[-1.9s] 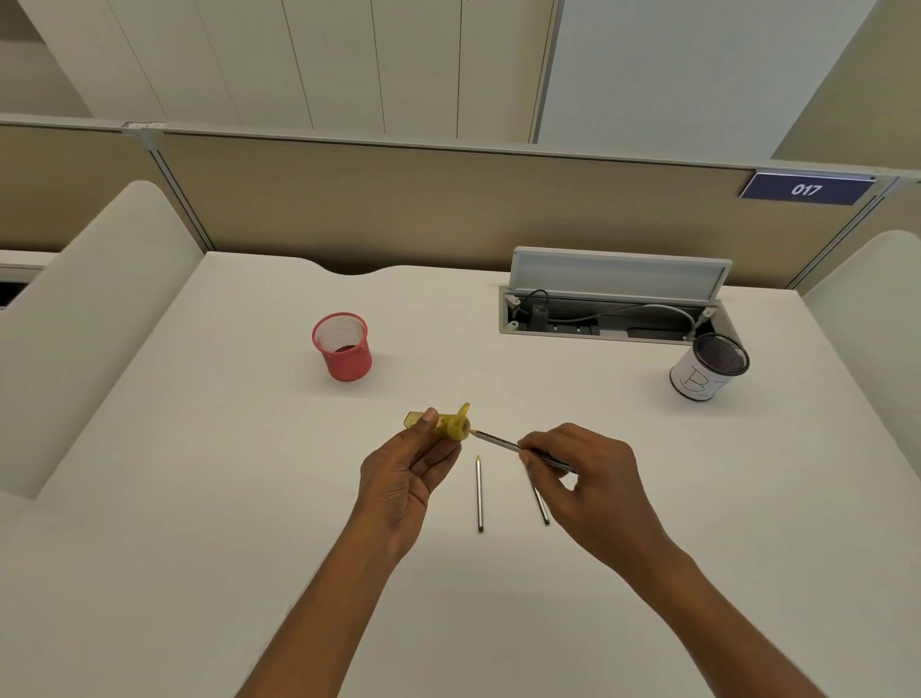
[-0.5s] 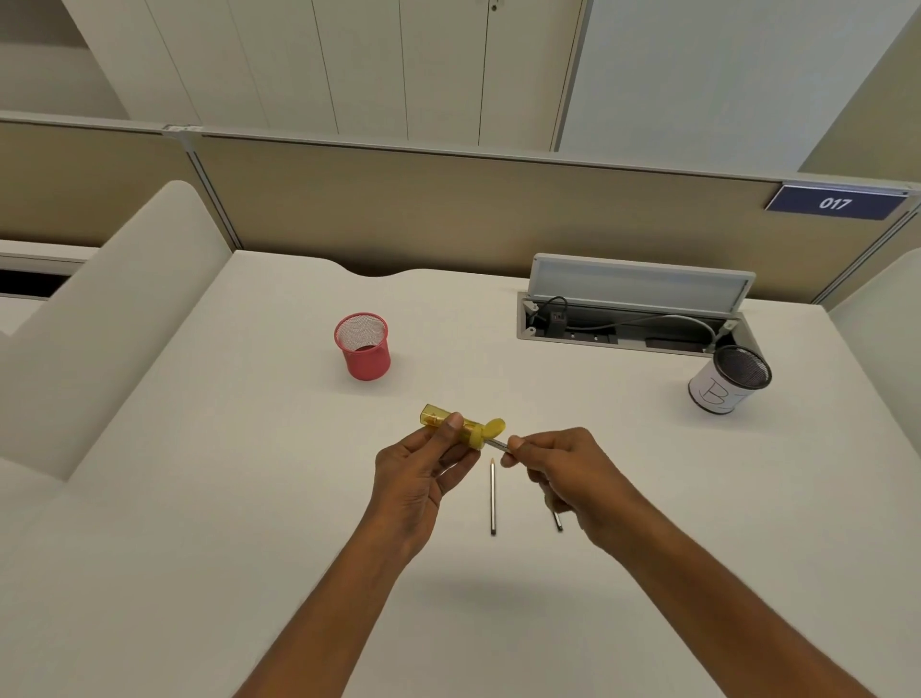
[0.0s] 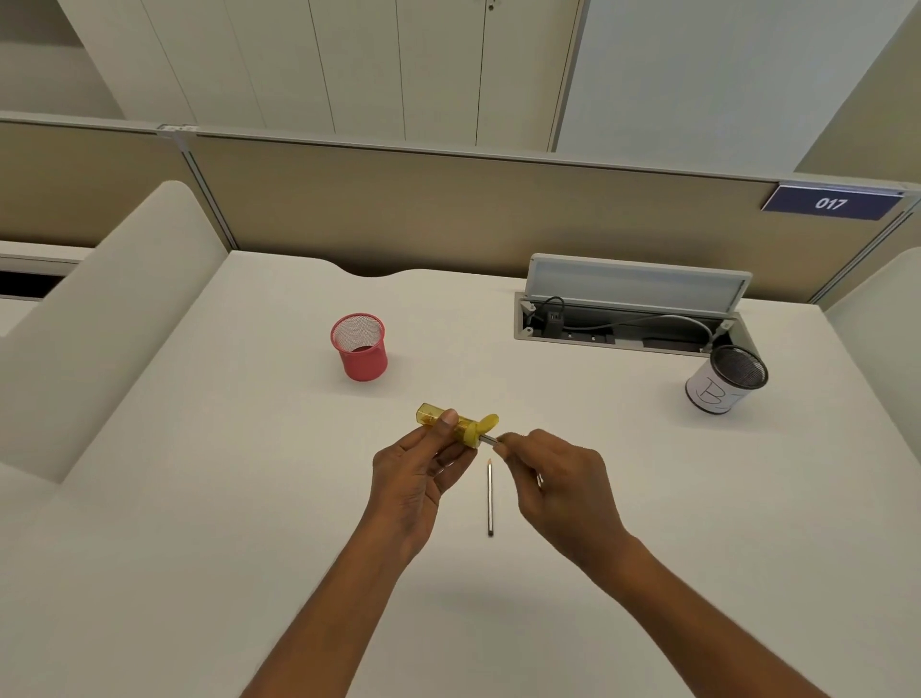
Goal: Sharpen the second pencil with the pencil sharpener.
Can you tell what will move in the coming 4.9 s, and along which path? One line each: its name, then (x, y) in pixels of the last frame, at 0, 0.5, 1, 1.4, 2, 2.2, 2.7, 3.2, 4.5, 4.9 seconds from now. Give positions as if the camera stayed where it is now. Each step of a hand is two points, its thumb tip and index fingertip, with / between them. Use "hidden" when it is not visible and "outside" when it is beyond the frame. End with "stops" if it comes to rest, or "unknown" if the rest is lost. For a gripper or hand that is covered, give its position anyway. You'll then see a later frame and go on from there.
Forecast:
yellow pencil sharpener: (455, 423) (454, 412) (459, 415) (462, 408) (458, 405) (453, 402) (453, 410) (458, 403) (463, 406) (453, 398)
grey and black striped pencil: (511, 449) (512, 433) (515, 442) (516, 432) (513, 430) (510, 424) (510, 433) (512, 429) (516, 434) (511, 419)
left hand: (454, 418)/(464, 418) (454, 406)/(461, 405) (458, 412)/(468, 411) (461, 402)/(470, 400) (454, 399)/(465, 400) (450, 395)/(460, 395) (451, 405)/(462, 406) (455, 398)/(467, 398) (460, 401)/(471, 400) (451, 391)/(460, 391)
right hand: (506, 446)/(500, 449) (495, 445)/(503, 421) (505, 426)/(498, 456) (505, 434)/(513, 432) (497, 428)/(507, 404) (518, 436)/(521, 413) (507, 415)/(502, 445) (507, 432)/(517, 430) (511, 420)/(501, 445) (506, 433)/(515, 403)

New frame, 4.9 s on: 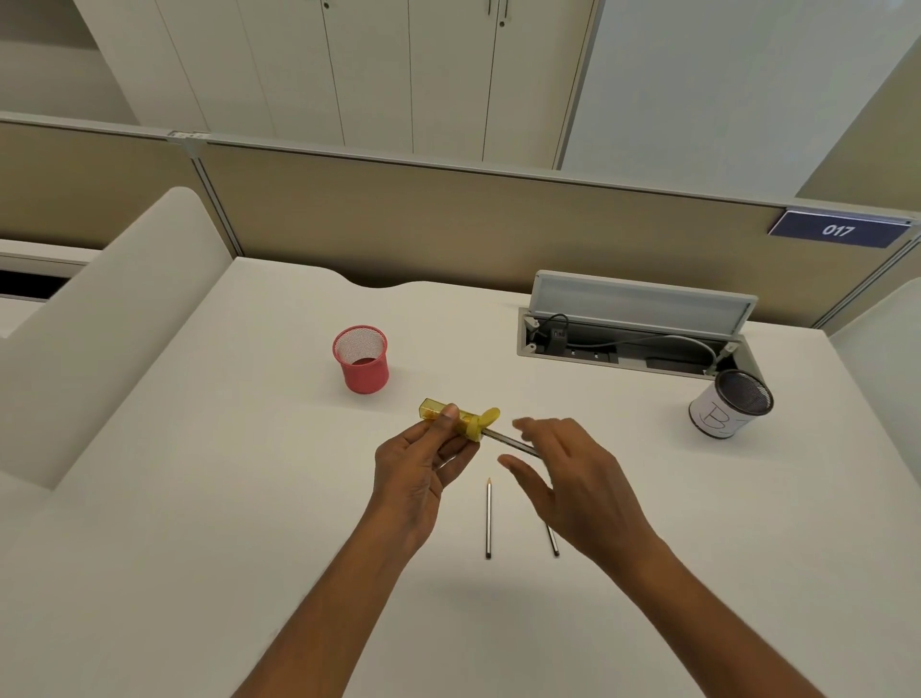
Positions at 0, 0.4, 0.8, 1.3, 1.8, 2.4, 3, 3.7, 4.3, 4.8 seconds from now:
yellow pencil sharpener: (456, 419) (465, 422) (457, 421) (461, 427) (450, 422) (456, 433) (455, 435) (449, 438) (452, 446) (455, 445)
grey and black striped pencil: (514, 443) (520, 450) (514, 444) (517, 454) (507, 445) (513, 460) (513, 459) (509, 462) (508, 474) (509, 474)
left hand: (454, 413)/(463, 412) (463, 416)/(475, 419) (455, 416)/(466, 417) (461, 420)/(474, 424) (449, 418)/(459, 418) (456, 429)/(468, 430) (455, 430)/(467, 430) (446, 434)/(459, 432) (450, 443)/(464, 443) (452, 440)/(464, 438)
right hand: (508, 458)/(519, 426) (520, 430)/(514, 452) (500, 442)/(510, 424) (513, 438)/(506, 465) (500, 463)/(511, 427) (516, 444)/(505, 473) (517, 464)/(523, 461) (510, 474)/(519, 450) (508, 456)/(501, 489) (507, 463)/(512, 486)

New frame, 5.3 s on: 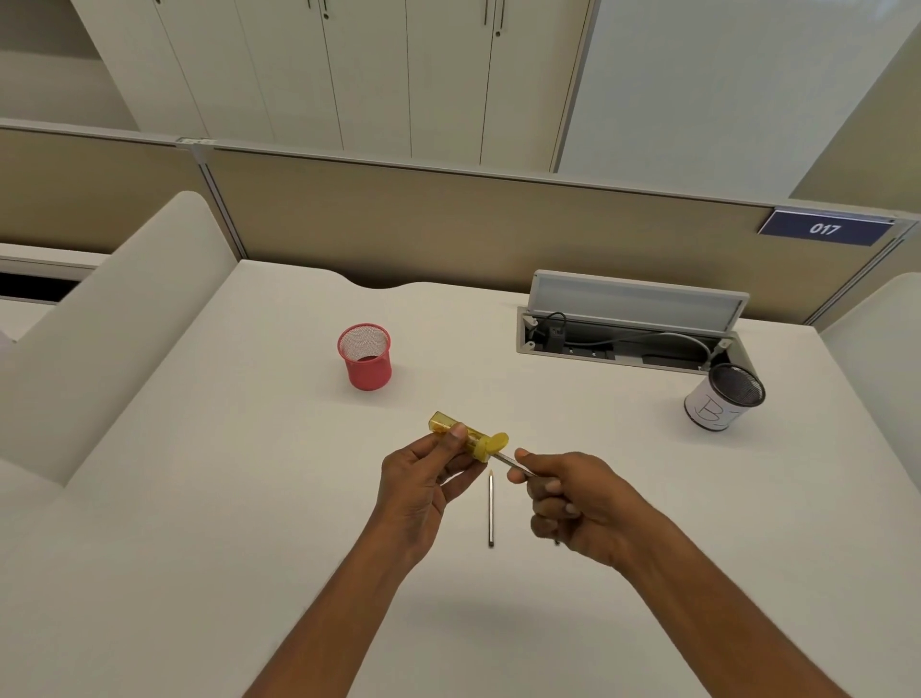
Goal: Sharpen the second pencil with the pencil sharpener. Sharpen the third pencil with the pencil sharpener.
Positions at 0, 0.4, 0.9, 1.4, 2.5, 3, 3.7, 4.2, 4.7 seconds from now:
yellow pencil sharpener: (465, 435) (446, 423) (451, 430) (459, 440) (459, 441) (456, 441) (446, 445) (443, 437) (451, 429)
grey and black striped pencil: (518, 466) (550, 466) (557, 462) (558, 486) (556, 496) (561, 500) (558, 502) hidden hidden
grey and black striped pencil: (491, 508) (491, 508) (491, 508) (491, 508) (491, 508) (491, 508) (497, 506) (525, 467) (531, 457)
left hand: (461, 430)/(473, 433) (444, 421)/(457, 421) (449, 427)/(462, 428) (455, 436)/(466, 435) (456, 437)/(467, 438) (453, 436)/(464, 436) (443, 440)/(453, 439) (439, 432)/(449, 431) (448, 423)/(461, 424)
right hand: (515, 454)/(510, 480) (545, 447)/(527, 479) (554, 469)/(547, 468) (556, 493)/(552, 486) (564, 503)/(559, 517) (556, 492)/(558, 486) (504, 507)/(502, 509) (525, 484)/(528, 487) (548, 471)/(542, 471)

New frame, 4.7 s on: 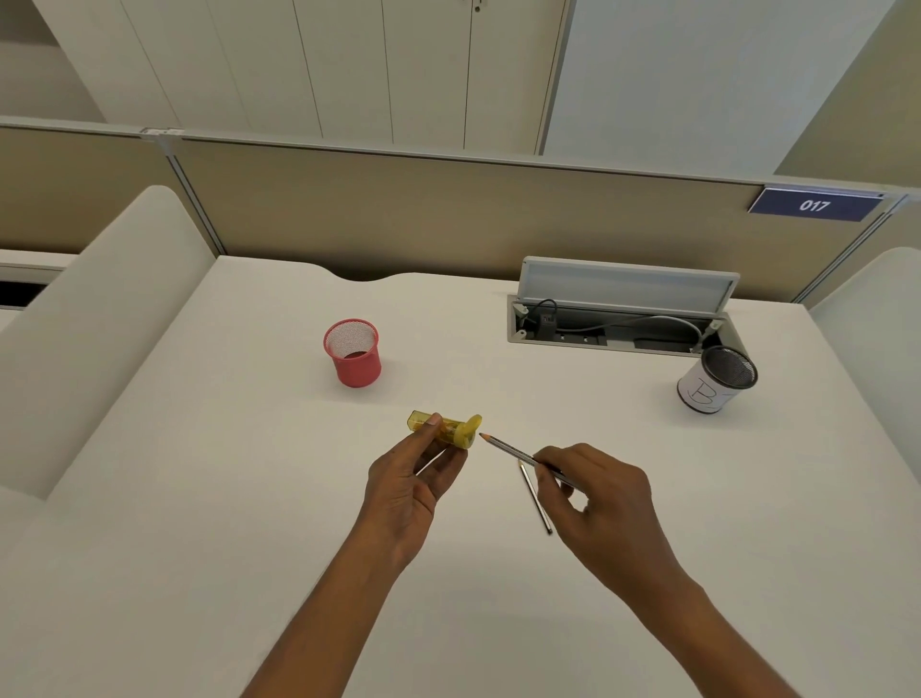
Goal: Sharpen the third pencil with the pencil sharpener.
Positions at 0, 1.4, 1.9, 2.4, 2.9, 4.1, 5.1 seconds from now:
grey and black striped pencil: (527, 459) (505, 465) (511, 477) (512, 471) (506, 460) (504, 479) (505, 463)
right hand: (545, 469)/(538, 469) (495, 455)/(497, 461) (500, 454)/(493, 485) (501, 464)/(508, 484) (496, 471)/(510, 435) (497, 454)/(496, 484) (495, 441)/(490, 475)

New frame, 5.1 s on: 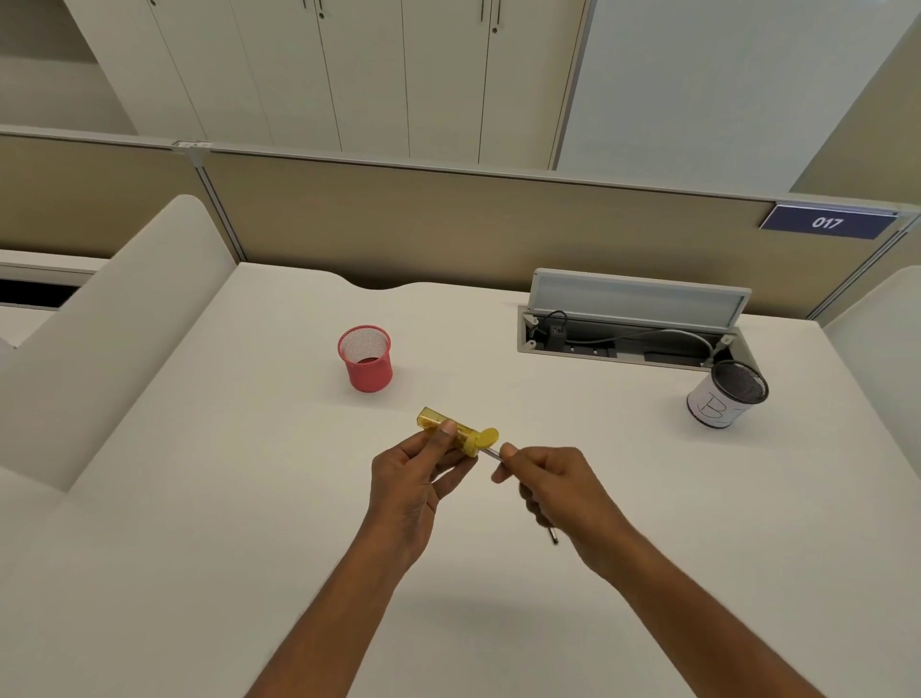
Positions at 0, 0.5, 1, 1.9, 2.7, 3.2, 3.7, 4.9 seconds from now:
right hand: (502, 445)/(497, 478) (510, 447)/(507, 473) (502, 464)/(512, 443) (510, 453)/(521, 458) (511, 448)/(510, 457) (498, 464)/(507, 440) (514, 441)/(509, 478) (520, 454)/(528, 484)

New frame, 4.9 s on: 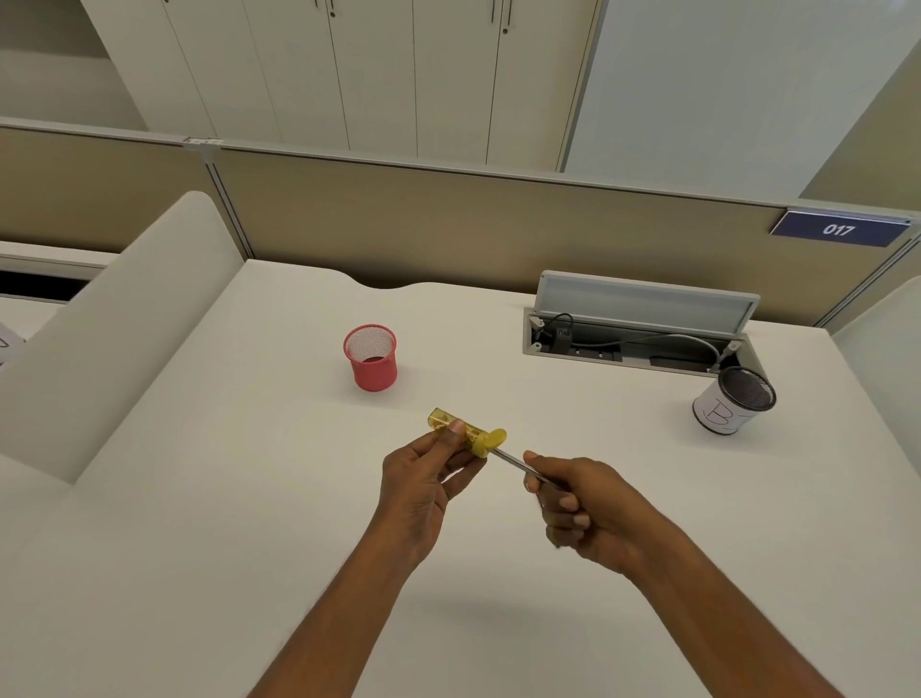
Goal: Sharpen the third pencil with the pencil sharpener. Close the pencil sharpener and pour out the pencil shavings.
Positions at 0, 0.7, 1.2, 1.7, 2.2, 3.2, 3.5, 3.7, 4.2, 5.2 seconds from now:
grey and black striped pencil: (522, 466) (566, 466) (598, 471) (542, 497) (530, 500) (532, 505) (532, 505) (532, 505) (532, 505) hidden
right hand: (525, 457)/(533, 488) (562, 465)/(545, 470) (595, 471)/(593, 468) (542, 507)/(531, 506) (531, 498)/(528, 506) (518, 469)/(520, 466) (537, 405)/(529, 407) (524, 404)/(520, 406) (522, 429)/(516, 430) (507, 446)/(494, 447)

